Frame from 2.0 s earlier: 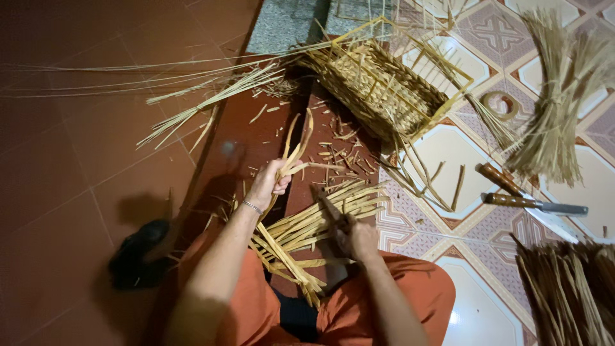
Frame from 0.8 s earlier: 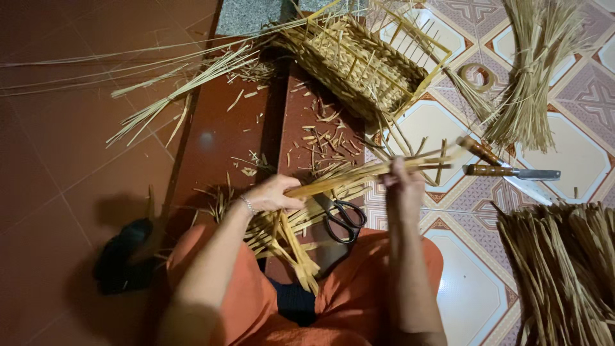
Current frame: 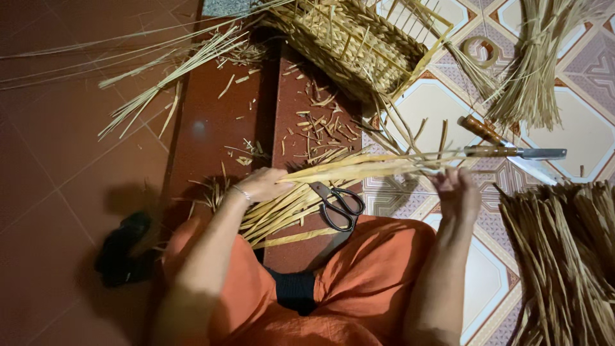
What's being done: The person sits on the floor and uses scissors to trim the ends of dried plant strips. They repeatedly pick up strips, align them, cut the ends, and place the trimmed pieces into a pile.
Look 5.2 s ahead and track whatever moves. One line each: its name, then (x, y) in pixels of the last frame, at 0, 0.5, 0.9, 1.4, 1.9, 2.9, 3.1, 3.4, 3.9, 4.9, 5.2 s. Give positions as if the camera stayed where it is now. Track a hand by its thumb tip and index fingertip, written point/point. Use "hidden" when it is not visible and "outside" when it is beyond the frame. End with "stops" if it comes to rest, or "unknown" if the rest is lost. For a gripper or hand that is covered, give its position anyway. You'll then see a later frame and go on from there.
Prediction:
black scissors: (334, 202) (334, 202) (334, 202) (334, 202) (334, 202) (334, 202) (334, 202) (320, 183) (359, 174) (309, 199) (322, 211)
bunch of long dried strips: (351, 170) (353, 180) (408, 190) outside outside (551, 228) stops
bunch of flat yellow dried strips: hidden hidden hidden hidden hidden hidden hidden hidden (282, 160) (278, 170) (287, 192)
left hand: (292, 186)/(284, 186) (302, 196)/(286, 192) (299, 201)/(301, 167) (291, 194)/(290, 168) (285, 194)/(282, 173) (292, 189)/(288, 174) (292, 186)/(286, 174) (290, 188)/(288, 176) (279, 166)/(277, 160) (282, 176)/(281, 176) (287, 205)/(284, 203)
right hand: (465, 170)/(459, 168) (363, 170)/(348, 176) (411, 184)/(402, 187) outside outside (473, 219)/(469, 219) (365, 200)/(367, 197) (336, 200)/(336, 184) (356, 184)/(365, 184) (313, 193)/(319, 183) (318, 168)/(313, 169)

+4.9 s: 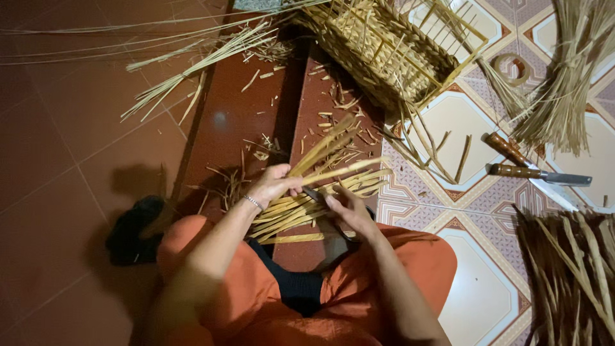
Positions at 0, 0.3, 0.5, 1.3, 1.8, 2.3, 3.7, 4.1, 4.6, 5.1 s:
black scissors: (327, 207) (339, 221) (339, 221) (339, 221) (339, 221) (339, 221) (339, 186) stops
bunch of flat yellow dried strips: (298, 175) (305, 197) (304, 191) (316, 181) (316, 195) (317, 192) (283, 151) (298, 167) (303, 172) (304, 172)
left hand: (301, 181)/(300, 182) (303, 210)/(301, 208) (304, 203)/(303, 202) (315, 191)/(317, 189) (314, 203)/(315, 206) (325, 207)/(327, 167) (294, 145)/(292, 148) (309, 167)/(306, 170) (315, 172)/(308, 174) (315, 171)/(309, 174)
right hand: (329, 201)/(336, 192) (338, 177)/(332, 177) (341, 176)/(335, 172) (332, 179)/(325, 185) (345, 177)/(341, 181) (339, 176)/(341, 185) (340, 199)/(338, 184) (354, 187)/(333, 184) (351, 184)/(332, 180) (350, 184)/(335, 195)

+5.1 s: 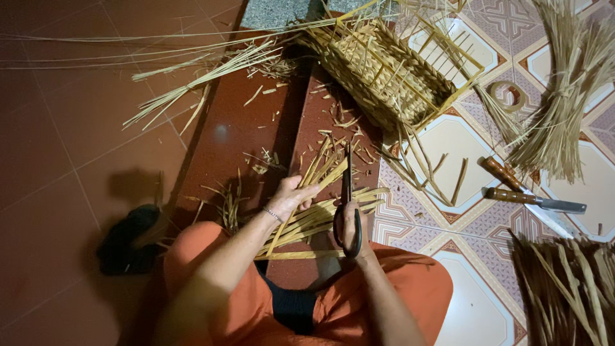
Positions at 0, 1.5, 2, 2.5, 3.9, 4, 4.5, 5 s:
black scissors: (347, 202) (347, 201) (345, 200) (345, 201) (343, 203) (343, 203) (352, 201) (326, 205)
bunch of flat yellow dried strips: (307, 188) (306, 189) (304, 190) (304, 190) (303, 191) (303, 191) (302, 188) (261, 130)
left hand: (319, 188)/(312, 190) (319, 188)/(314, 189) (318, 188)/(312, 189) (319, 189)/(313, 190) (316, 188)/(311, 186) (316, 189)/(311, 187) (312, 183)/(306, 183) (273, 130)/(267, 133)
right hand: (353, 202)/(337, 212) (352, 204)/(336, 199) (346, 205)/(338, 196) (348, 203)/(338, 210) (351, 203)/(331, 214) (352, 202)/(333, 216) (353, 201)/(341, 213) (329, 220)/(339, 205)

